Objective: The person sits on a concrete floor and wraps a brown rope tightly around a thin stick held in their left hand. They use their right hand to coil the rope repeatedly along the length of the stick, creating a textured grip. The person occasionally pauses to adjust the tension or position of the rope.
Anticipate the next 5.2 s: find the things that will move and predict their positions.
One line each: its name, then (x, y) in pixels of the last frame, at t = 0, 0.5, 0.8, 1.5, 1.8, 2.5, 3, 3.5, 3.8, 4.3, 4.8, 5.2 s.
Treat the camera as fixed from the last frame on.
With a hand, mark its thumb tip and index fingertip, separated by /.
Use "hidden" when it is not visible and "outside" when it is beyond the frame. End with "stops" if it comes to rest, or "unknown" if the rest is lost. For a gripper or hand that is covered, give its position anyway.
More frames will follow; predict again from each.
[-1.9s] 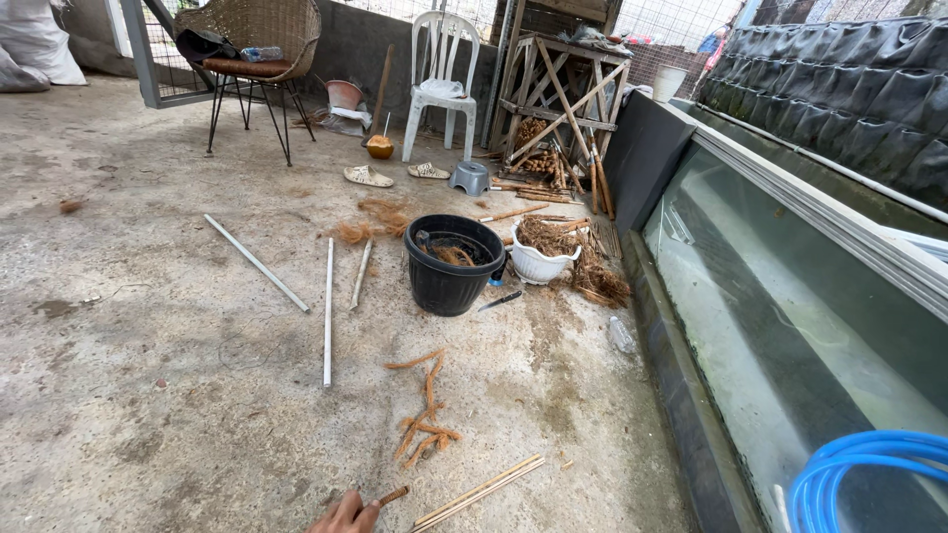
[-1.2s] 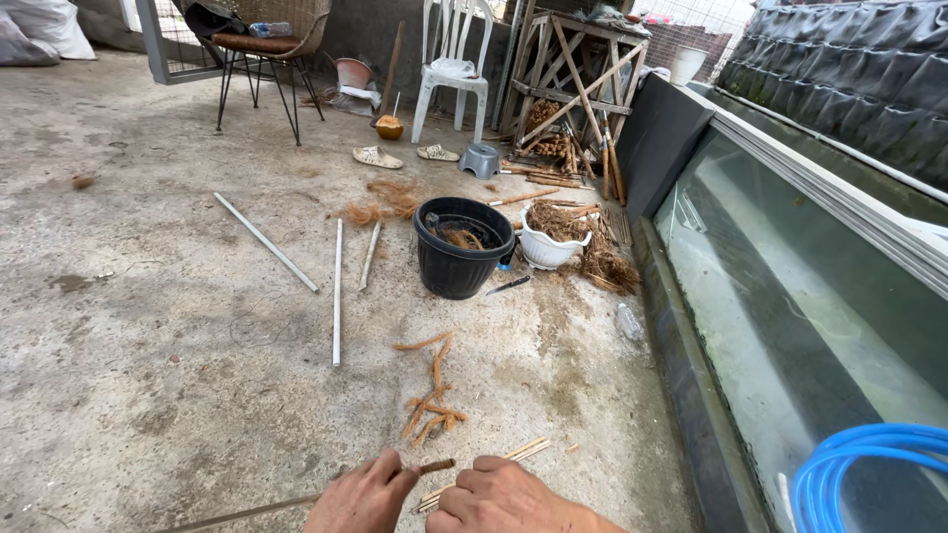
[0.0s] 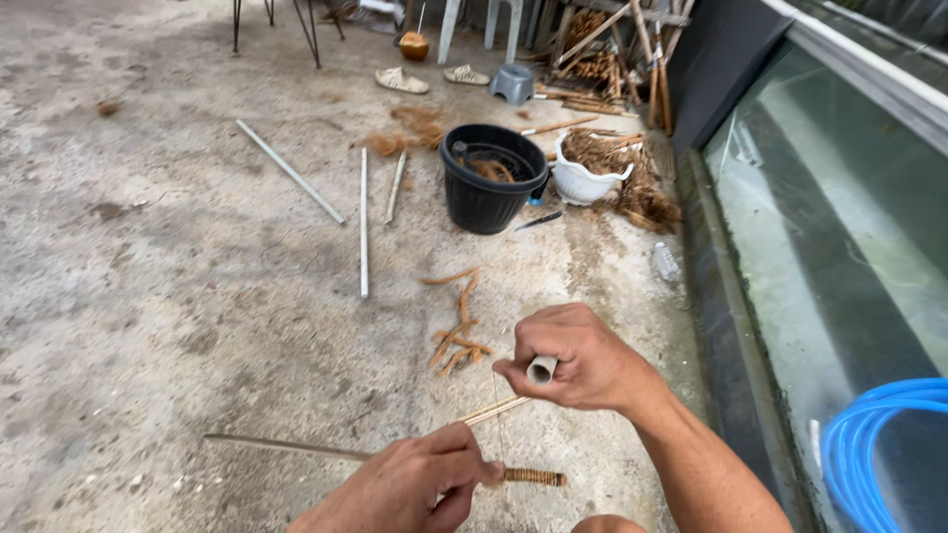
thin stick wrapped with brown fiber: (511, 475) (499, 462) (485, 436) (485, 432) (485, 442) (445, 409) (428, 413) (461, 457) (472, 477) (467, 468) (441, 440) (451, 447)
white tube spool of thread: (542, 370) (537, 354) (547, 440) (546, 463) (530, 454) (473, 421) (481, 441) (491, 468) (501, 407) (485, 421) (496, 525) outside
left hand: (461, 490)/(489, 486) (455, 479)/(482, 473) (452, 465)/(473, 449) (449, 465)/(470, 448) (450, 471)/(472, 454) (414, 445)/(432, 428) (400, 447)/(415, 430) (426, 483)/(447, 472) (436, 505)/(455, 491) (433, 496)/(452, 483) (417, 475)/(427, 447) (425, 481)/(437, 460)
right hand: (498, 371)/(536, 372) (490, 361)/(532, 364) (498, 378)/(550, 408) (490, 391)/(547, 422) (476, 396)/(543, 421) (462, 423)/(477, 431) outside (486, 429)/(495, 448) (466, 410)/(496, 416) (459, 440)/(481, 446) (462, 526)/outside outside

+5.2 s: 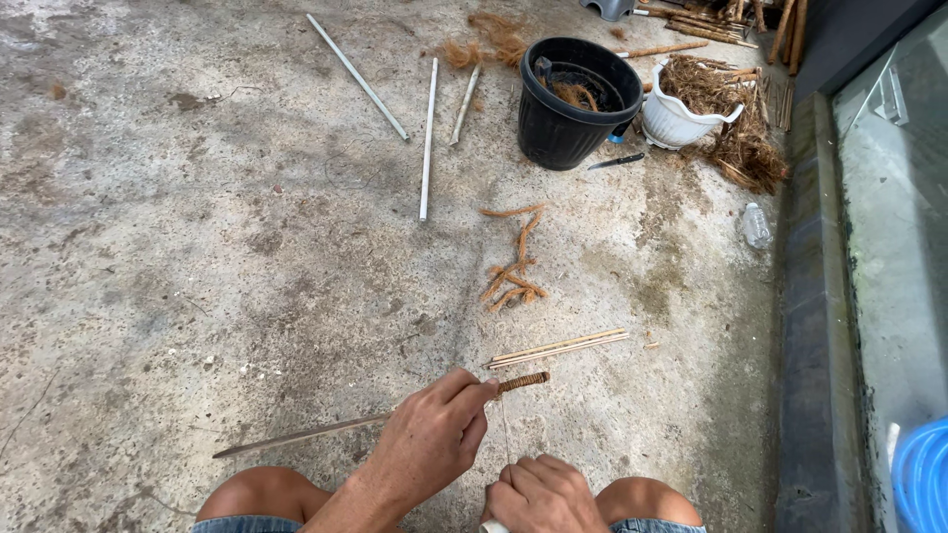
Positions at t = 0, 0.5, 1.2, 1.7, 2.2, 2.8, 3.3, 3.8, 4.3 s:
thin stick wrapped with brown fiber: (508, 385) (522, 433) (507, 405) (505, 398) (482, 365) (498, 404) (521, 443) (500, 407) (497, 395)
white tube spool of thread: (493, 527) (550, 450) (530, 430) (515, 495) outside (535, 511) (560, 360) (532, 388) (531, 456)
left hand: (479, 412)/(492, 395) (490, 445)/(509, 435) (477, 424)/(499, 401) (480, 415)/(491, 405) (460, 394)/(469, 382) (469, 424)/(479, 417) (485, 466)/(499, 452) (474, 429)/(484, 416) (468, 419)/(482, 415)
right hand: (494, 497)/(509, 502) (547, 435)/(559, 437) (515, 428)/(519, 449) (486, 466)/(509, 489) (476, 498)/(504, 524) (517, 443)/(542, 470) (520, 356)/(552, 366) (501, 398)/(521, 413) (507, 444)/(511, 468)

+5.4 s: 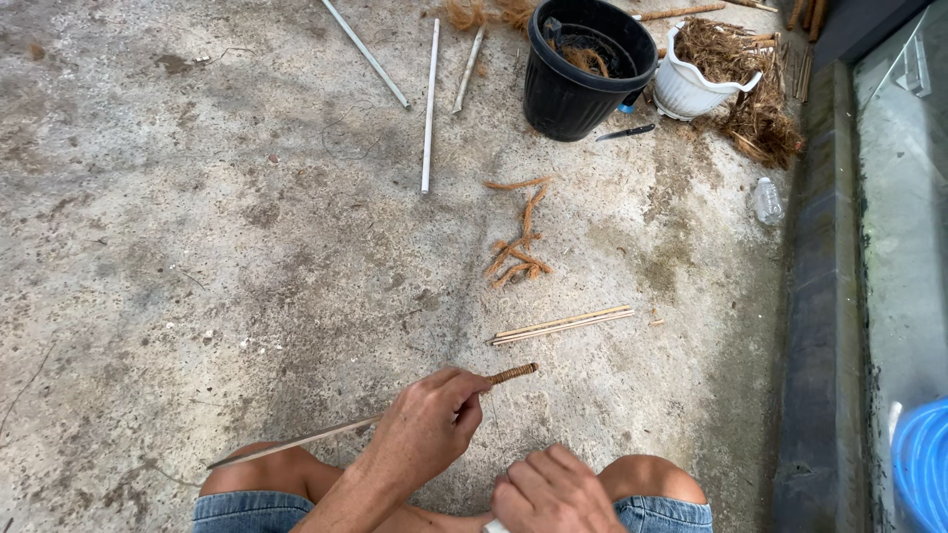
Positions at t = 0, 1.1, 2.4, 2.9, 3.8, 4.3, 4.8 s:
thin stick wrapped with brown fiber: (499, 378) (532, 430) (501, 422) (522, 434) (497, 374) (495, 391) (519, 439)
white tube spool of thread: (496, 527) (552, 358) (525, 445) (543, 370) (496, 471) (499, 488) (546, 355)
left hand: (471, 402)/(483, 391) (499, 453)/(513, 439) (480, 443)/(491, 432) (492, 454)/(501, 444) (480, 399)/(484, 390) (472, 410)/(477, 402) (491, 458)/(495, 451)
right hand: (494, 490)/(513, 497) (517, 377)/(547, 384) (530, 436)/(534, 432) (511, 395)/(542, 394) (482, 455)/(500, 467) (507, 477)/(516, 464) (510, 373)/(540, 375)

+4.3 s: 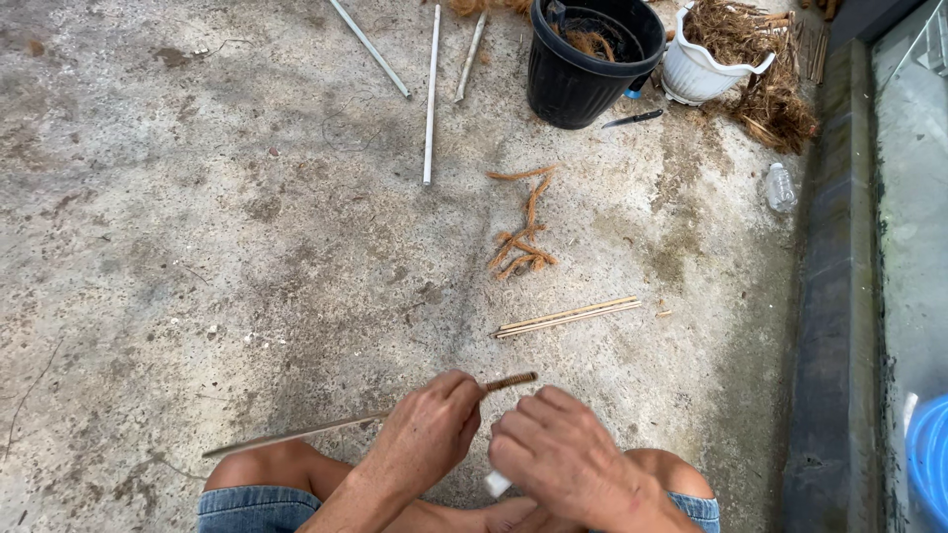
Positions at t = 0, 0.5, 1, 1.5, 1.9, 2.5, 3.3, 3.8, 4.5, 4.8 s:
thin stick wrapped with brown fiber: (495, 385) (517, 434) (472, 340) (505, 355) (523, 358) (530, 337) (543, 331) (551, 324) (548, 313) (543, 313)
white tube spool of thread: (498, 483) (546, 349) (572, 405) (570, 375) (584, 374) (596, 331) (601, 322) (606, 319) (598, 315) (599, 314)
left hand: (472, 404)/(477, 396) (489, 453)/(493, 445) (462, 357)/(463, 349) (496, 377)/(491, 361) (519, 377)/(509, 354) (526, 363)/(523, 321) (552, 354)/(542, 345) (547, 351)/(563, 318) (548, 341)/(552, 316) (561, 350)/(537, 283)
right hand: (506, 471)/(514, 459) (510, 367)/(541, 369) (526, 385)/(547, 408) (520, 368)/(513, 350) (533, 372)/(521, 344) (546, 338)/(539, 332) (554, 328)/(543, 317) (561, 324)/(548, 312) (553, 319)/(543, 310) (554, 316)/(546, 308)

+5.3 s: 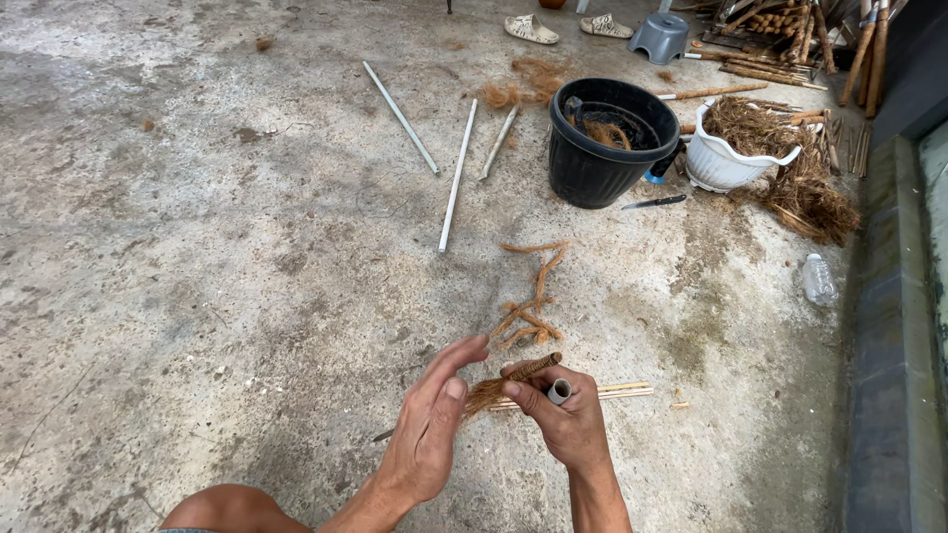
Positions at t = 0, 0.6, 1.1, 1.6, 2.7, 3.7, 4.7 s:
thin stick wrapped with brown fiber: (501, 385) (521, 380) (514, 381) (502, 378) (512, 404) (512, 390) (510, 389)
white tube spool of thread: (558, 392) (567, 393) (563, 393) (585, 391) (566, 421) (566, 402) (565, 402)
left hand: (456, 385)/(480, 346) (515, 419)/(506, 352) (501, 404)/(507, 377) (494, 397)/(514, 395) (497, 419)/(487, 455) (502, 423)/(487, 425) (506, 422)/(509, 357)
right hand: (510, 388)/(511, 384) (519, 392)/(516, 388) (514, 390)/(514, 387) (541, 380)/(529, 364) (512, 420)/(505, 405) (518, 392)/(513, 384) (518, 393)/(515, 384)

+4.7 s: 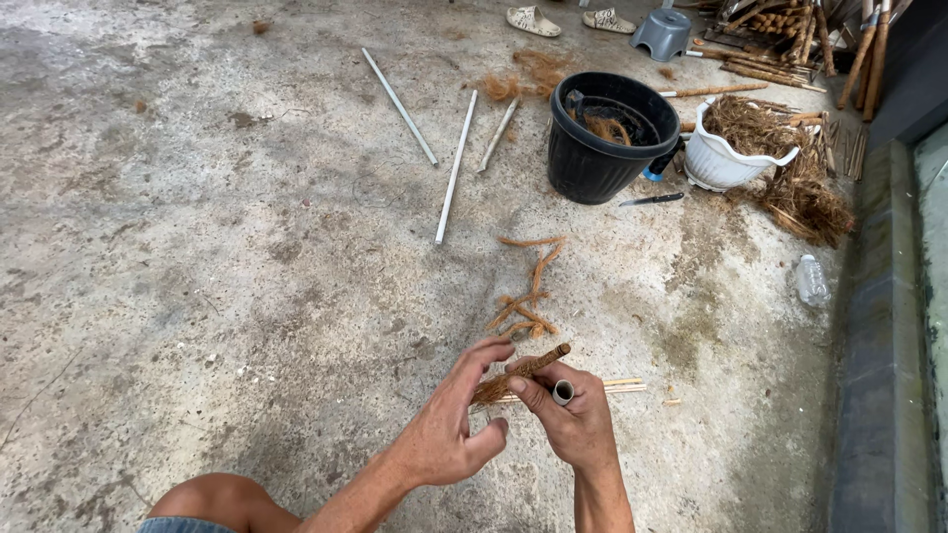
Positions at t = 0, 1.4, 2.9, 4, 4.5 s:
left hand: (504, 411)/(509, 347) (503, 399)/(499, 393) (509, 392)/(504, 341) (495, 394)/(492, 374) (491, 399)/(495, 391)

